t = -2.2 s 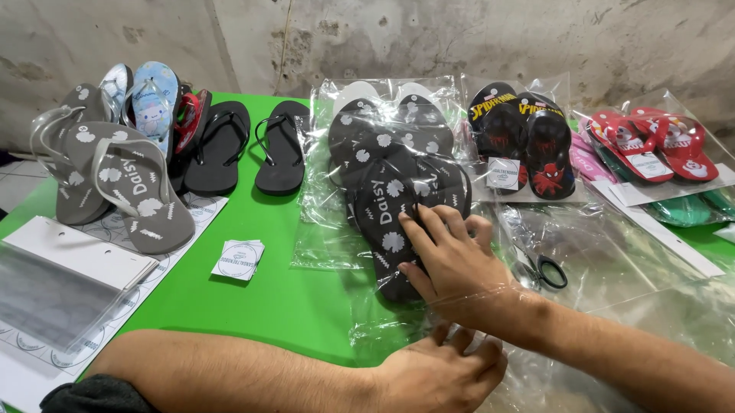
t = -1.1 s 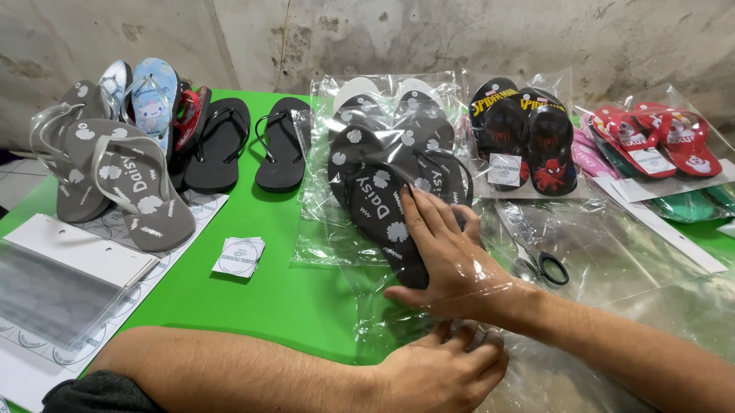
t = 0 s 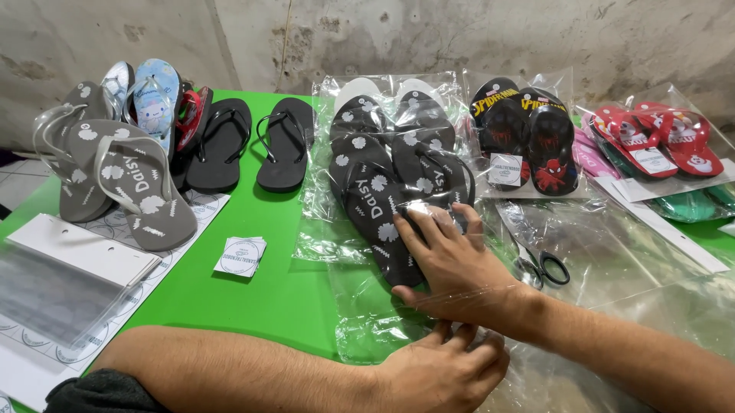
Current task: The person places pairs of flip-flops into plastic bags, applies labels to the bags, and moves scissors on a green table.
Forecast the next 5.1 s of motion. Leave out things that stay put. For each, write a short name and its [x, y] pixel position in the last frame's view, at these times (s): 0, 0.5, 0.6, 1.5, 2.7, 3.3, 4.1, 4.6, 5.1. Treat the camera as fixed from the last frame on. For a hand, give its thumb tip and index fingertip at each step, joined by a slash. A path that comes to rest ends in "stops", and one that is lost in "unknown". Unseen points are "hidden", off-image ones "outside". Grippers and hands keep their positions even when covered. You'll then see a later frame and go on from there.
white paper label: [241, 255] [241, 255] [241, 255] [241, 255] [241, 255] [244, 255] [247, 255] [254, 245] [253, 243]
stack of white paper labels: [240, 258] [240, 258] [240, 258] [240, 258] [240, 258] [242, 258] [246, 258] [254, 253] [253, 253]
left hand: [487, 390]/[503, 351] [485, 384]/[505, 352] [482, 384]/[503, 350] [475, 393]/[503, 353] [477, 395]/[492, 362] [334, 268]/[321, 261] [250, 254]/[239, 241] [257, 228]/[236, 235] [265, 229]/[242, 230]
right hand: [397, 293]/[398, 217] [390, 284]/[398, 212] [390, 286]/[398, 212] [411, 298]/[439, 284] [443, 323]/[458, 336] [440, 337]/[444, 321] stops

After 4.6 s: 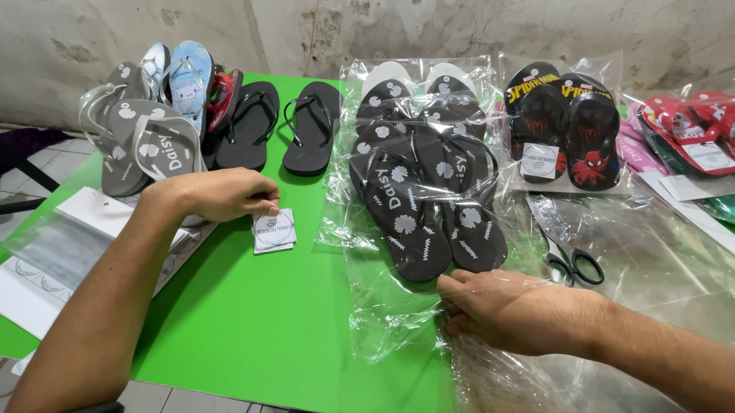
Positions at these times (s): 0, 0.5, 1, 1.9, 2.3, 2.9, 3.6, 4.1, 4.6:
white paper label: [273, 227] [272, 225] [271, 225] [277, 218] [300, 205] [390, 336] [433, 301] [425, 256] [417, 246]
left hand: [277, 210]/[256, 216] [284, 211]/[262, 211] [275, 231]/[258, 212] [278, 210]/[271, 209] [296, 199]/[291, 198] [367, 314]/[379, 314] [407, 323]/[384, 294] [403, 315]/[386, 301] [406, 319]/[384, 306]
right hand: [449, 326]/[468, 317] [450, 328]/[463, 314] [451, 325]/[461, 315] [452, 323]/[462, 316] [451, 324]/[462, 315] [444, 343]/[456, 319] [435, 307]/[445, 301] [438, 262]/[432, 246] [458, 267]/[431, 271]

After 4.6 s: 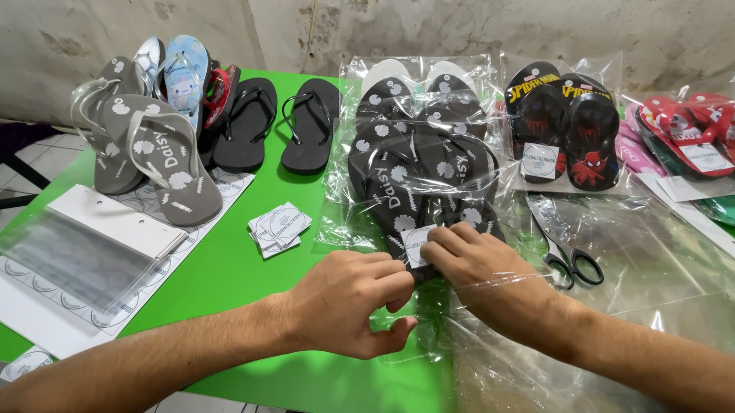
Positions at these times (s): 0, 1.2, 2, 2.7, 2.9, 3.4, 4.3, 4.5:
left hand: [412, 319]/[390, 306] [386, 316]/[378, 312] [350, 323]/[351, 316] [365, 331]/[360, 310] [358, 329]/[348, 314] [333, 318]/[329, 314] [328, 368]/[348, 338] [318, 355]/[337, 340]

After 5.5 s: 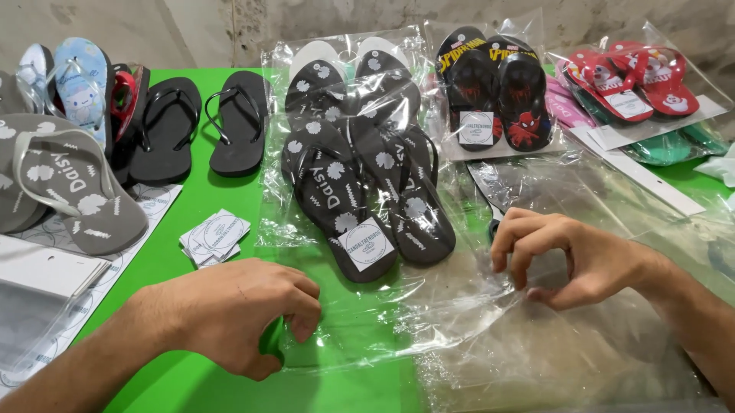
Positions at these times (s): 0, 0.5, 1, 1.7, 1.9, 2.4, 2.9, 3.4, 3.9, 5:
left hand: [269, 366]/[291, 339] [257, 331]/[250, 321] [281, 252]/[249, 250] [272, 229]/[263, 220] [274, 230]/[267, 219] [270, 215]/[256, 207] [268, 231]/[255, 231] [272, 284]/[263, 278] [276, 295]/[270, 289] [268, 296]/[267, 293]
right hand: [526, 298]/[526, 293] [507, 272]/[509, 266] [487, 256]/[498, 239] [494, 246]/[488, 230] [486, 245]/[485, 227] [492, 231]/[493, 220] [501, 256]/[483, 249] [494, 271]/[499, 272] [492, 276]/[495, 272] [504, 304]/[510, 308]

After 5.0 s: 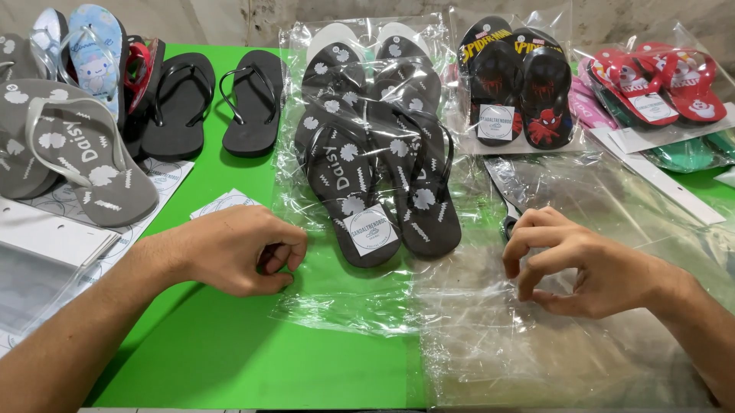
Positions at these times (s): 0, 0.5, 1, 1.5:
left hand: [280, 279]/[279, 276] [242, 308]/[245, 302] [255, 312]/[270, 310] [267, 332]/[282, 313]

